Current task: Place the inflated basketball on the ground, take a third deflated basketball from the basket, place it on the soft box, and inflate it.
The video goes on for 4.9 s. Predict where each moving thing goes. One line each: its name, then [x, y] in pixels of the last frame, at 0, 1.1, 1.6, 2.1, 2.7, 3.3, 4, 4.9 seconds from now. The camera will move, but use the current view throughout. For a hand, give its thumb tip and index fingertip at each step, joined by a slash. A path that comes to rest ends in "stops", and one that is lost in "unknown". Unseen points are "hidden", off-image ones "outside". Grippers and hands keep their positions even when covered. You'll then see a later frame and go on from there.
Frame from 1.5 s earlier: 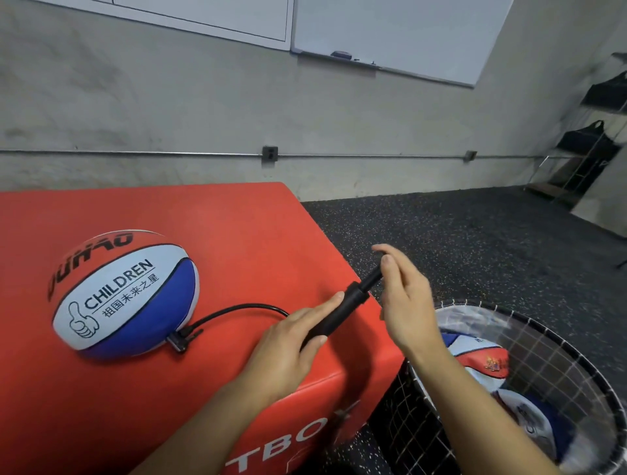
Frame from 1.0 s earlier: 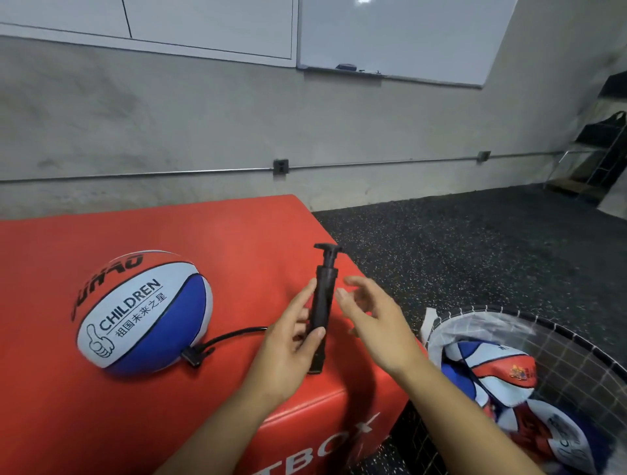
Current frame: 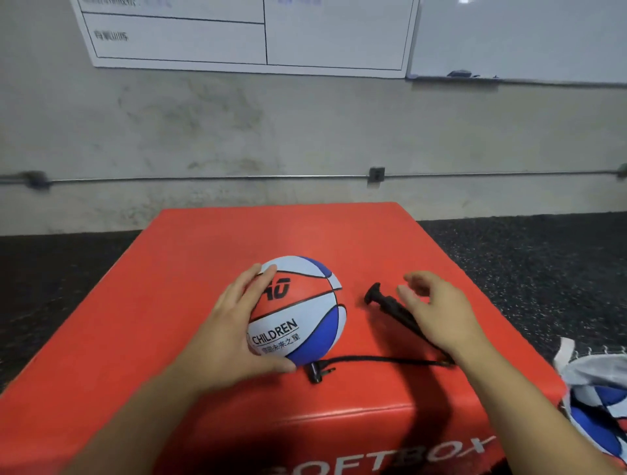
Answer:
inflated red, white and blue basketball: [292, 309] [293, 309] [272, 284] [262, 293] [262, 277] [271, 290] [307, 267] [310, 266]
black hand pump with hose: [404, 317] hidden [398, 351] [386, 343] [413, 293] [436, 310] [466, 310] [460, 314]
left hand: [295, 370]/[277, 266] [295, 345]/[282, 260] [286, 323]/[276, 253] [272, 307]/[248, 244] [277, 297]/[251, 246] [292, 290]/[268, 247] [337, 291]/[308, 242] [425, 316]/[416, 269]
right hand: [399, 291]/[404, 283] [299, 350]/[313, 261] [329, 334]/[335, 259] [360, 334]/[366, 314] [397, 293]/[410, 288] [423, 304]/[428, 304] [451, 304]/[457, 299] [445, 305]/[452, 301]

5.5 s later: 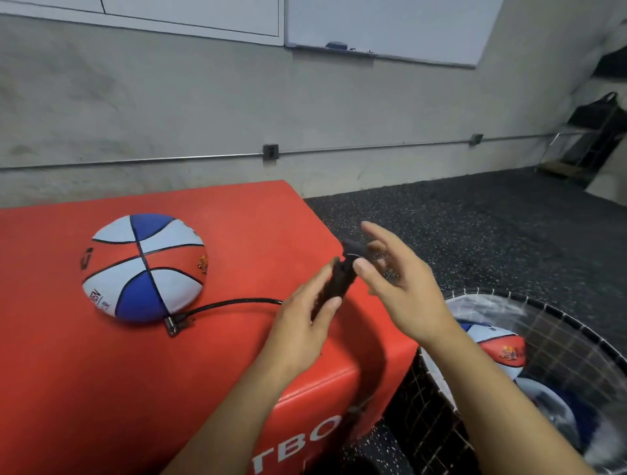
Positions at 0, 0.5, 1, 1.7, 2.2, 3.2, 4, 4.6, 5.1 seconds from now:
inflated red, white and blue basketball: [144, 267] [144, 267] [144, 267] [144, 267] [144, 267] [146, 269] [140, 304] [137, 290] [138, 286]
black hand pump with hose: [335, 286] [352, 300] [342, 294] [348, 298] [313, 292] [310, 298] [299, 310] stops
left hand: [335, 297]/[335, 259] [349, 311]/[356, 273] [339, 306]/[341, 268] [344, 308]/[349, 272] [313, 289]/[304, 250] [162, 301]/[123, 227] [118, 333]/[94, 251] [159, 329]/[140, 255] [160, 317]/[142, 246]
right hand: [353, 262]/[361, 228] [448, 217]/[443, 196] [371, 258]/[358, 239] [407, 240]/[395, 222] [326, 291]/[339, 251] [309, 283]/[310, 291] [176, 312]/[175, 261] [176, 300]/[175, 278] [179, 289]/[175, 276]

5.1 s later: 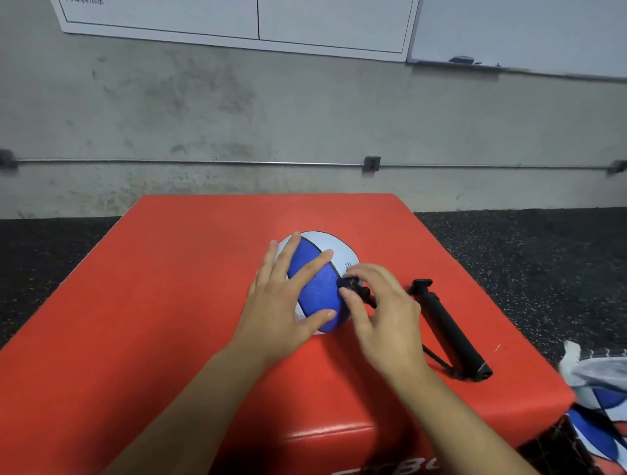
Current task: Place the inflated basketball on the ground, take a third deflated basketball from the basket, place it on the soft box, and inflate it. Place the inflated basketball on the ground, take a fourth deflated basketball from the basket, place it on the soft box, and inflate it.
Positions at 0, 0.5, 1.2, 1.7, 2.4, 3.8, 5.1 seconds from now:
inflated red, white and blue basketball: [316, 281] [310, 278] [279, 291] [255, 290] [54, 400] hidden hidden
left hand: [334, 312]/[328, 247] [322, 301]/[310, 238] [284, 326]/[272, 251] [229, 285]/[225, 248] [91, 339]/[85, 269] unknown
right hand: [347, 290]/[347, 278] [378, 272]/[378, 263] [342, 284]/[348, 270] [300, 274]/[301, 250] [214, 337]/[243, 269] unknown

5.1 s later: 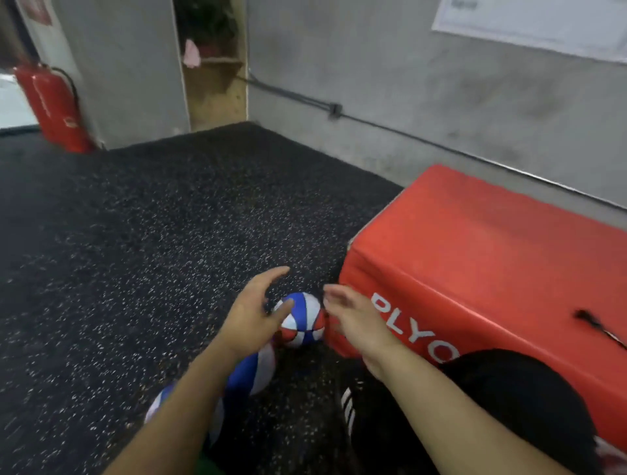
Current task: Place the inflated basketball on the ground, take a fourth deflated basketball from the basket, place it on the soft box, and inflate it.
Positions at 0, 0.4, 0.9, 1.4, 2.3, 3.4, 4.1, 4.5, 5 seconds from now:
left hand: [296, 301]/[293, 268] [564, 288]/[581, 246] outside outside outside outside outside outside outside
right hand: [328, 301]/[323, 287] [603, 293]/[607, 269] outside outside outside outside outside outside outside

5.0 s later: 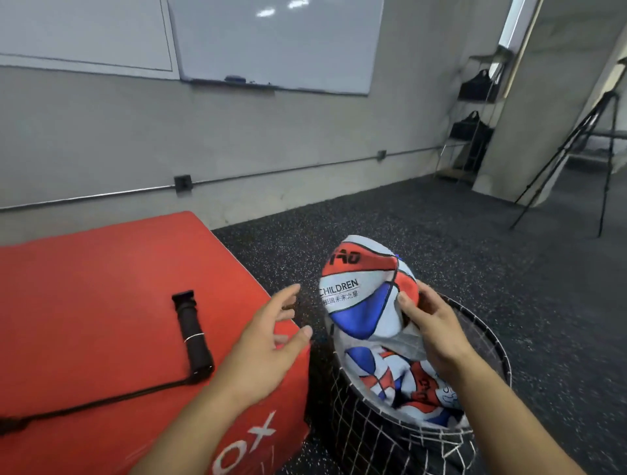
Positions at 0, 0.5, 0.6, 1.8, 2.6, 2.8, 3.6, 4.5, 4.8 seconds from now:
deflated red, white and blue basketball: [367, 287] [71, 340] outside outside outside outside outside outside outside
left hand: [302, 329]/[295, 285] outside outside outside outside outside outside outside outside
right hand: [394, 294]/[393, 282] [135, 363]/[144, 304] [76, 398]/[99, 324] outside outside outside outside outside outside

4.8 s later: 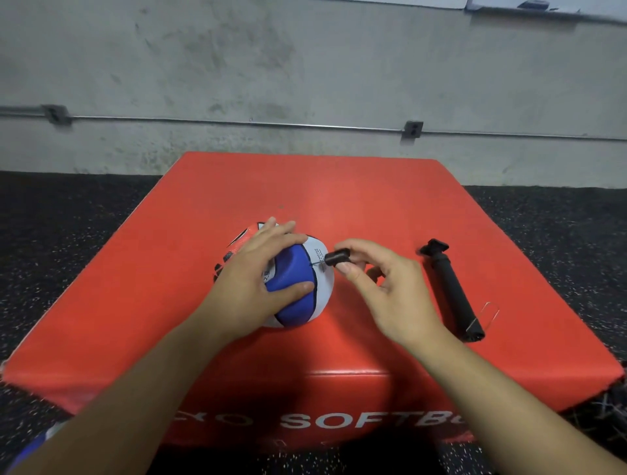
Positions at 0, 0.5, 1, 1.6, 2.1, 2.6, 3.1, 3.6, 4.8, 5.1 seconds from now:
black hand pump with hose: [454, 291] [454, 291] [454, 291] [454, 291] [441, 292] [459, 258] [497, 288] [499, 312] [484, 272] [544, 298]
deflated red, white and blue basketball: [282, 276] [282, 276] [278, 278] [279, 274] [300, 235] [305, 244] [297, 245] stops
left hand: [311, 287]/[309, 237] [310, 287]/[311, 237] [299, 285]/[294, 247] [298, 277]/[295, 241] [315, 247]/[309, 210] [316, 265]/[313, 213] [412, 295]/[412, 238] [488, 305]/[493, 257] [475, 272]/[481, 243] [524, 307]/[556, 274]
right hand: [342, 262]/[336, 250] [337, 269]/[329, 255] [320, 261]/[310, 254] [318, 263]/[315, 243] [421, 270]/[435, 268] [439, 252]/[446, 255] [467, 284]/[479, 280] [473, 292]/[478, 290] [481, 274]/[483, 264] [557, 304]/[555, 249]

